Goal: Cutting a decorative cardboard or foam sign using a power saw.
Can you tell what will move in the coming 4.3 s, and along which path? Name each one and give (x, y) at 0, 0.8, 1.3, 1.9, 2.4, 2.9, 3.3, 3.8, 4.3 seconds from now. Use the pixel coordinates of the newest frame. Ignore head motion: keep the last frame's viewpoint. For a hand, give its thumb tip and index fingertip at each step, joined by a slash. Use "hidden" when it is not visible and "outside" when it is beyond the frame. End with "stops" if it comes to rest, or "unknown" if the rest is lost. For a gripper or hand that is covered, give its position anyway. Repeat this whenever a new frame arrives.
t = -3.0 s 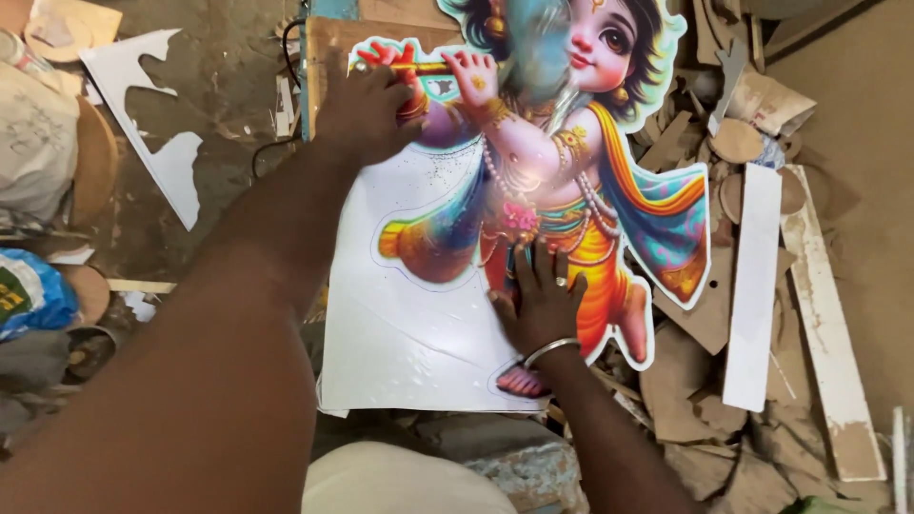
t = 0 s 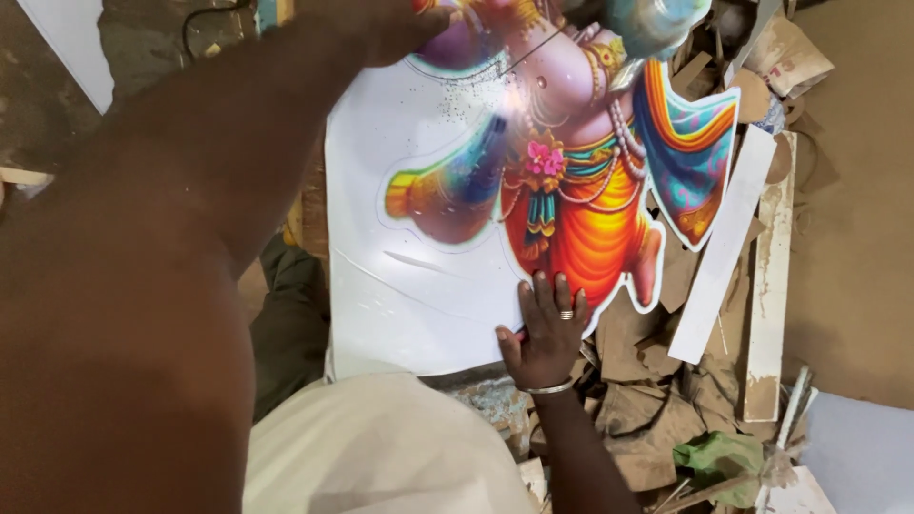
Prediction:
colorful Krishna-print foam board: (540, 140) (534, 125) (540, 119) (540, 122) (541, 126) (542, 125) (544, 124) (542, 119) (542, 116)
right hand: (500, 327)/(525, 283) (536, 303)/(553, 264) (538, 281)/(555, 250) (545, 277)/(560, 248) (551, 276)/(565, 246) (549, 273)/(565, 244) (550, 270)/(567, 239) stops

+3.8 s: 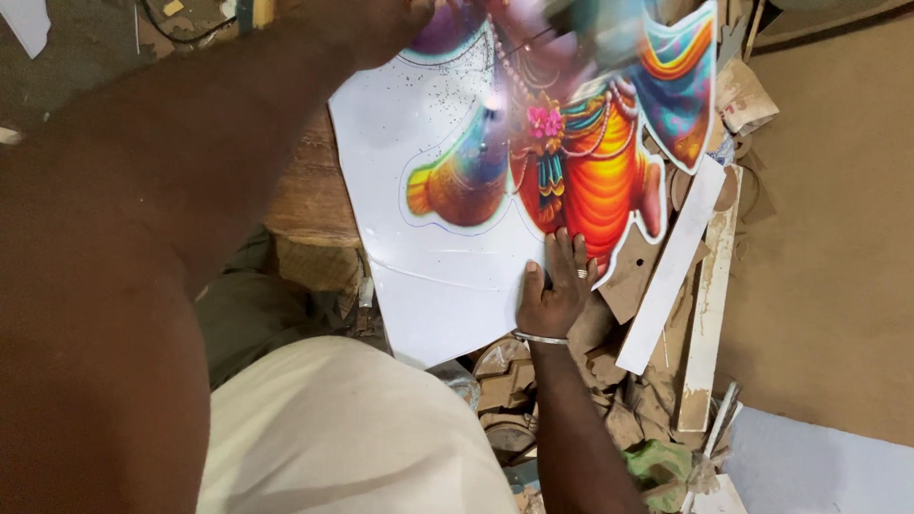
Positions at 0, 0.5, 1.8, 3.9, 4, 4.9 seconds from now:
colorful Krishna-print foam board: (540, 113) (541, 110) (529, 106) (516, 81) (516, 81) (520, 69)
left hand: (398, 24)/(404, 10) outside/(397, 2) (407, 20)/outside (389, 6)/outside (390, 4)/outside unknown
right hand: (531, 263)/(550, 235) (531, 261)/(550, 233) (541, 259)/(553, 229) (550, 225)/(561, 192) (550, 224)/(561, 191) (560, 211)/(566, 180)

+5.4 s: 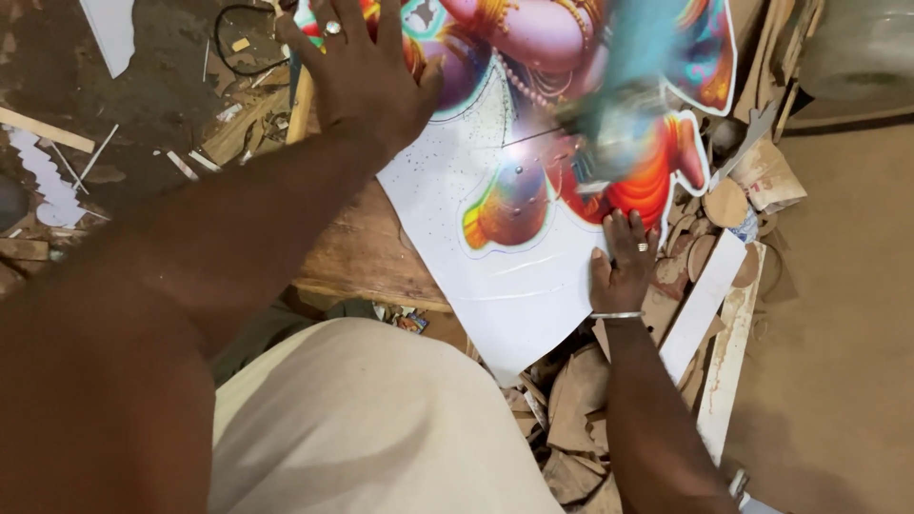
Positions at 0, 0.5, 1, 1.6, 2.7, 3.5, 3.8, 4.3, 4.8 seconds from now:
colorful Krishna-print foam board: (564, 109) (564, 96) (564, 80) (563, 70) (565, 66) (566, 63) stops
left hand: (434, 64)/outside (434, 63)/outside (432, 55)/outside (434, 53)/outside (428, 47)/outside (430, 42)/outside (429, 38)/outside stops
right hand: (597, 250)/(606, 218) (607, 235)/(616, 200) (616, 219)/(626, 185) (620, 206)/(636, 170) (622, 194)/(639, 161) (621, 192)/(641, 152) (621, 191)/(642, 151) (622, 190)/(636, 159) (631, 192)/(631, 168)

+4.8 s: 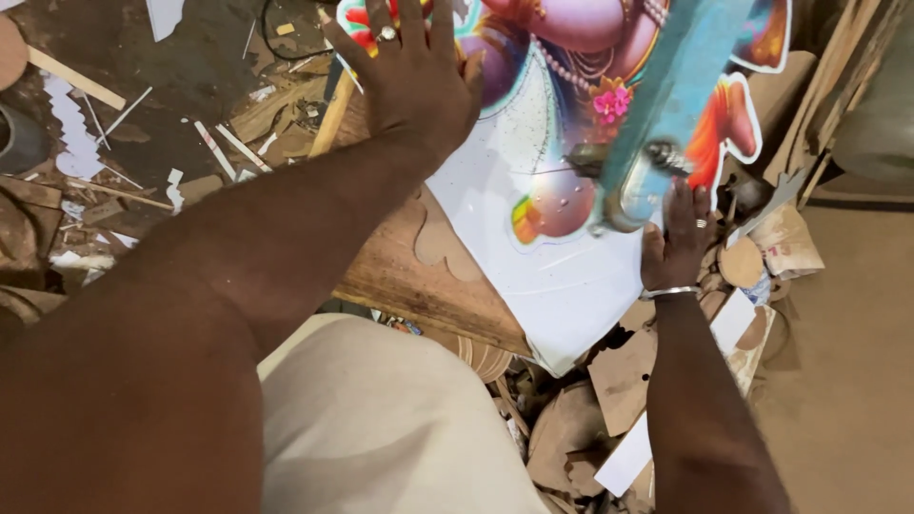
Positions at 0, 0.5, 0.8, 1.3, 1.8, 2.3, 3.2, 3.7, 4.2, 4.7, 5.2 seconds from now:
colorful Krishna-print foam board: (601, 97) (603, 95) (605, 94) (605, 92) (607, 88) (608, 84) (599, 69) (597, 79) (582, 87) (572, 88) (586, 55)
left hand: (477, 59)/outside (477, 58)/outside (477, 59)/outside (477, 53)/outside (476, 54)/outside (477, 51)/outside (486, 50)/outside (496, 141)/(495, 74) (498, 176)/(503, 115) (507, 185)/(515, 129) (512, 176)/(517, 115)
right hand: (655, 234)/(657, 210) (653, 227)/(657, 200) (649, 228)/(652, 220) (654, 227)/(664, 201) (661, 224)/(676, 200) (659, 213)/(673, 190) (659, 202)/(700, 190) (647, 231)/(689, 233) (682, 229)/(681, 214) (695, 235)/(673, 220) (710, 242)/(707, 211)

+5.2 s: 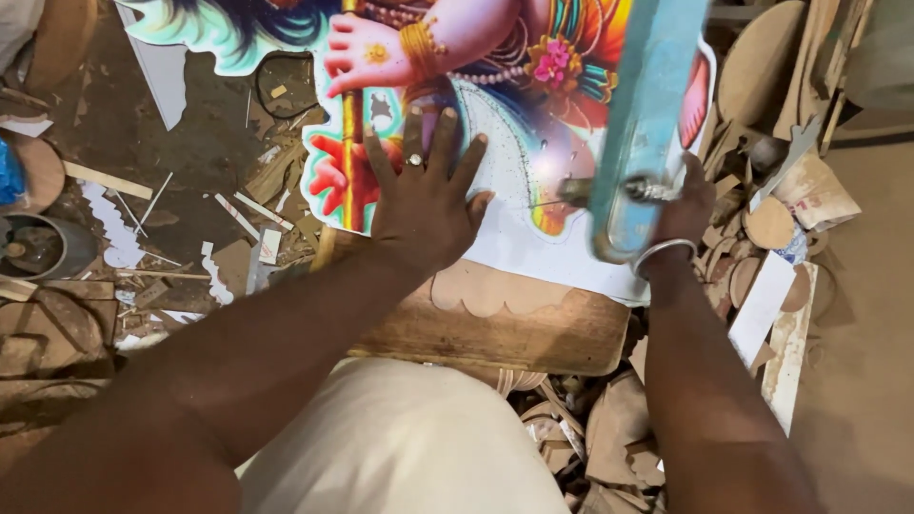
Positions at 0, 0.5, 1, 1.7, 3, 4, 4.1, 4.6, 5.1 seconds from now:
colorful Krishna-print foam board: (538, 66) (539, 68) (546, 78) (554, 88) (578, 108) (575, 100) (572, 102) (583, 95) (581, 93)
left hand: (487, 195)/(480, 137) (481, 189)/(473, 131) (482, 190)/(477, 133) (480, 187)/(476, 130) (456, 89)/(435, 45) (434, 47)/(393, 12) (419, 38)/(371, 2) (379, 61)/(337, 53) (373, 62)/(346, 59)
right hand: (704, 220)/(694, 190) (689, 180)/(679, 162) (691, 197)/(670, 188) (658, 227)/(670, 217) (638, 259)/(663, 267) (588, 258)/(624, 246) (592, 255)/(628, 244) (591, 254)/(627, 230) (588, 252)/(620, 229)

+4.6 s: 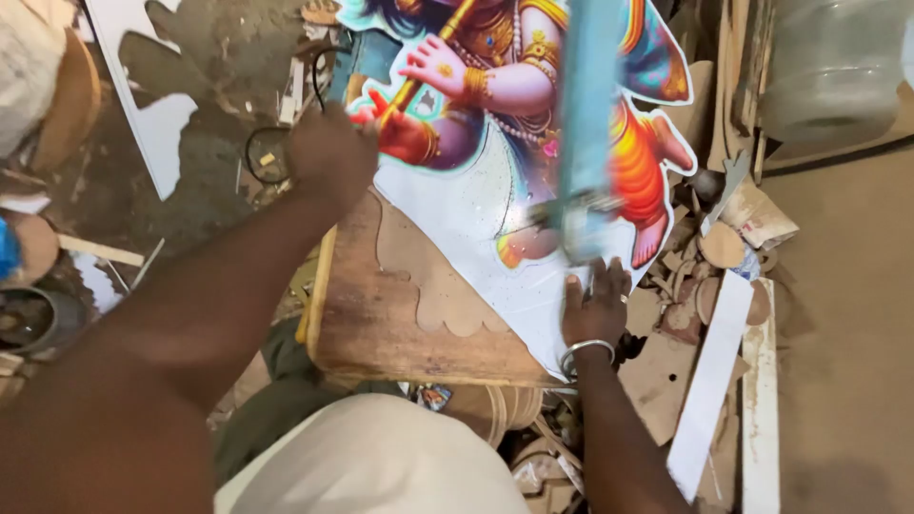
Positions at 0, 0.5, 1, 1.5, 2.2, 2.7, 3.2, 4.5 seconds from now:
colorful Krishna-print foam board: (547, 140) (545, 138) (548, 127) (555, 130) (545, 168) (546, 167) (550, 167) (569, 173)
left hand: (370, 119)/(332, 114) (365, 121)/(339, 120) (368, 96)/(340, 93) (384, 88)/(357, 73) (453, 150)/(429, 101) (457, 150)/(429, 103) (459, 147)/(431, 98) (487, 134)/(457, 109)
right hand: (570, 278)/(599, 255) (566, 277)/(593, 254) (570, 278)/(600, 257) (567, 284)/(599, 263) (560, 302)/(589, 283) (561, 304)/(590, 290) (557, 308)/(587, 295) (537, 316)/(575, 301)

